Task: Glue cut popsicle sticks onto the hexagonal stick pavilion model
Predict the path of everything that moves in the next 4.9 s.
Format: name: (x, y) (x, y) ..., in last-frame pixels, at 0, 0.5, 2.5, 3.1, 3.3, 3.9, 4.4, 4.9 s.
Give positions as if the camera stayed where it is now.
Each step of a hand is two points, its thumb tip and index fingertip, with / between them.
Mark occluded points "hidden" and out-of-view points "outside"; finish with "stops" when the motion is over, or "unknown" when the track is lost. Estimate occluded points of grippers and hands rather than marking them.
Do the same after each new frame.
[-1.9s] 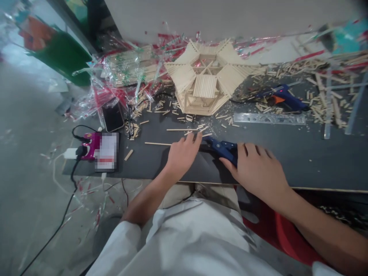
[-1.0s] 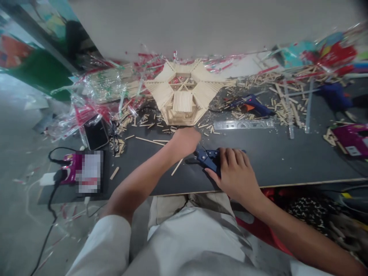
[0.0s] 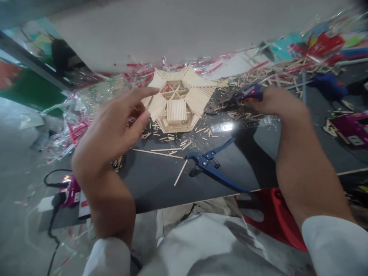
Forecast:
blue hot glue gun with orange trigger: (247, 94) (252, 32) (203, 75) (205, 73) (207, 70) (208, 65) (209, 58) (252, 74)
short cut wooden stick: hidden hidden hidden (142, 130) (148, 130) (153, 124) (158, 105) (171, 109)
left hand: (151, 113)/(159, 92) (153, 114)/(159, 96) (195, 112)/(193, 87) (147, 135)/(153, 130) (148, 134)/(156, 127) (154, 127)/(160, 119) (161, 112)/(162, 111) (174, 113)/(172, 113)
right hand: (247, 99)/(262, 101) (247, 62)/(263, 35) (216, 86)/(212, 82) (217, 84)/(215, 80) (218, 83)/(215, 78) (218, 77)/(217, 69) (218, 74)/(218, 61) (248, 92)/(261, 87)

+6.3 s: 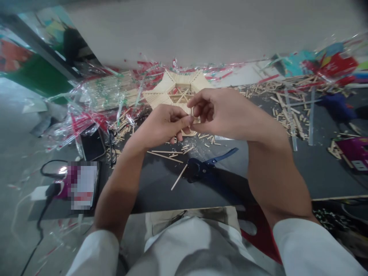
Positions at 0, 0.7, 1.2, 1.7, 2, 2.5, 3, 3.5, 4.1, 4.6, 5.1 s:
left hand: (193, 119)/(190, 128) (186, 120)/(183, 115) (189, 126)/(195, 115) (192, 130)/(197, 114) (188, 126)/(195, 115) (190, 127)/(193, 112) (187, 127)/(193, 130) (187, 126)/(187, 115) (193, 124)/(188, 109) (179, 128)/(176, 116) (172, 157)/(170, 156)
right hand: (190, 126)/(188, 113) (196, 124)/(189, 113) (196, 123)/(197, 118) (200, 128)/(209, 122) (198, 127)/(205, 123) (196, 125)/(205, 124) (198, 126)/(210, 124) (197, 128)/(204, 122) (211, 140)/(216, 129) (221, 183)/(222, 164) (223, 186)/(222, 178)

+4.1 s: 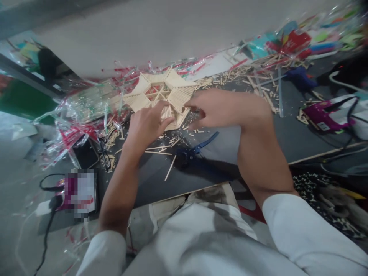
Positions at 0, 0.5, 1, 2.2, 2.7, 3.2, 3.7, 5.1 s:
blue hot glue gun with orange trigger: (232, 110) (232, 110) (232, 110) (224, 104) (233, 101) (233, 90) (224, 73) (179, 79)
thin wooden stick: (170, 168) (170, 168) (170, 168) (170, 168) (173, 157) (151, 136) (106, 95) (130, 105)
left hand: (172, 118)/(166, 106) (160, 125)/(156, 114) (161, 153)/(161, 152) (168, 156)/(166, 154) (171, 160)/(167, 158) (144, 110)/(143, 126) (111, 97)/(111, 101) (144, 96)/(144, 99)
right hand: (190, 130)/(192, 119) (207, 166)/(205, 149) (209, 168)/(208, 162) (219, 113)/(229, 101) (229, 110)/(232, 104) (220, 107)/(231, 96) (219, 94)/(222, 85) (193, 88)/(186, 86)

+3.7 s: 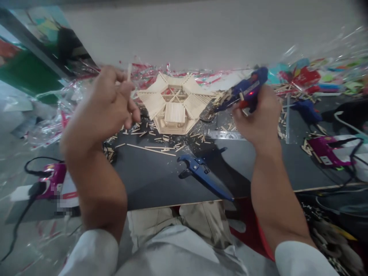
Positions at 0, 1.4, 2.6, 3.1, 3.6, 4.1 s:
blue hot glue gun with orange trigger: (247, 89) (201, 85) (242, 101) (249, 118) stops
thin wooden stick: (129, 83) (152, 98) (169, 128) (187, 121) (187, 117) (186, 118)
left hand: (132, 86)/(131, 90) (167, 93)/(165, 96) (180, 113)/(177, 125) (189, 127)/(191, 132) (191, 120)/(193, 133) (192, 118)/(193, 132)
right hand: (235, 108)/(241, 100) (212, 97)/(205, 93) (244, 113)/(251, 108) (224, 104)/(220, 95) (190, 105)/(183, 102) (188, 109)/(184, 106)

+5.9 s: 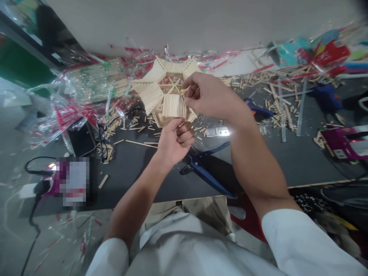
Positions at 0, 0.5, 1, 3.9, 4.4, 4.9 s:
blue hand cutter: (200, 163) (200, 163) (202, 165) (193, 152) (218, 150) (203, 171)
thin wooden stick: (185, 112) (184, 116) (173, 131) hidden (178, 146) (183, 144)
left hand: (185, 120)/(175, 128) (186, 122)/(176, 128) (173, 139)/(169, 124) unknown
right hand: (188, 103)/(182, 93) (217, 80)/(232, 24) (207, 185)/(203, 147) (196, 159)/(203, 167) (217, 159)/(226, 160) (203, 179)/(211, 162)

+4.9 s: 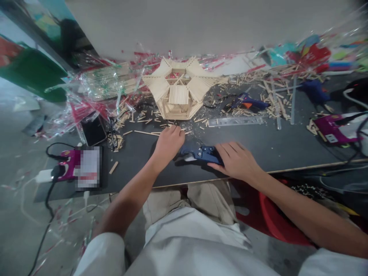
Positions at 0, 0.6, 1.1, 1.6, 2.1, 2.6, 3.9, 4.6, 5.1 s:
blue hot glue gun with orange trigger: (248, 101) (248, 101) (246, 98) (231, 41) (206, 61) (206, 64) (209, 60) (213, 52) (227, 31)
thin wooden stick: (187, 133) (193, 117) (175, 78) (165, 73) (157, 68) (158, 64) (158, 63) (164, 61) (178, 73)
left hand: (177, 136)/(180, 137) (185, 123)/(190, 122) (183, 78)/(182, 77) (151, 60)/(149, 40) (163, 66)/(165, 53) (164, 64)/(170, 52) (164, 64)/(167, 53) (170, 66)/(166, 67) (182, 80)/(176, 82)
right hand: (206, 163)/(213, 149) (234, 115)/(245, 102) (244, 109)/(248, 107) (231, 68)/(240, 43) (214, 78)/(215, 69) (215, 80)/(215, 72) (216, 76)/(216, 67) (219, 68)/(216, 57) (224, 57)/(227, 42)

